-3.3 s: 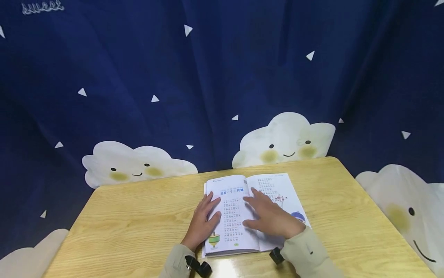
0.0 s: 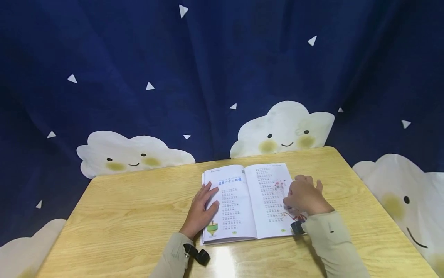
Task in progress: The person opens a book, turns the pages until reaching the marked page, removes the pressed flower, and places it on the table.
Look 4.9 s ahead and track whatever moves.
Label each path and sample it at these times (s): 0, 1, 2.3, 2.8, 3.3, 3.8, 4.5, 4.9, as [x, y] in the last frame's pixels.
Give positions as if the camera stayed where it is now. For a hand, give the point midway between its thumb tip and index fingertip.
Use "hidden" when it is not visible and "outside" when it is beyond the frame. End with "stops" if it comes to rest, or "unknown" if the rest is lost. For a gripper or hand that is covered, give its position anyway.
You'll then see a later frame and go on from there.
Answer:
small pink pressed flower: [280, 186] [312, 182] hidden [309, 183] stops
left hand: [220, 194] [220, 195] [220, 194] [218, 193] [210, 186] [207, 184] [197, 182] [201, 184]
right hand: [290, 201] [319, 199] [306, 188] [287, 194] [286, 197] [288, 202] [289, 198] [289, 197]

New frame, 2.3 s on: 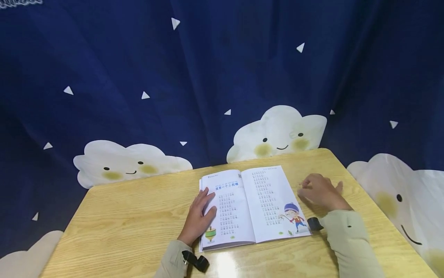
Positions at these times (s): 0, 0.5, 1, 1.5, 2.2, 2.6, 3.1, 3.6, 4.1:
illustrated children's book: [249, 206] [249, 206] [248, 205] [248, 205] [252, 201] [252, 201] [252, 200] [255, 200] [267, 200]
left hand: [217, 199] [216, 198] [207, 192] [204, 190] [194, 188] [198, 190] [201, 190] [216, 191] [248, 198]
right hand: [302, 190] [283, 196] [282, 200] [285, 205] [285, 201] [285, 199] [301, 196] [322, 192] [324, 194]

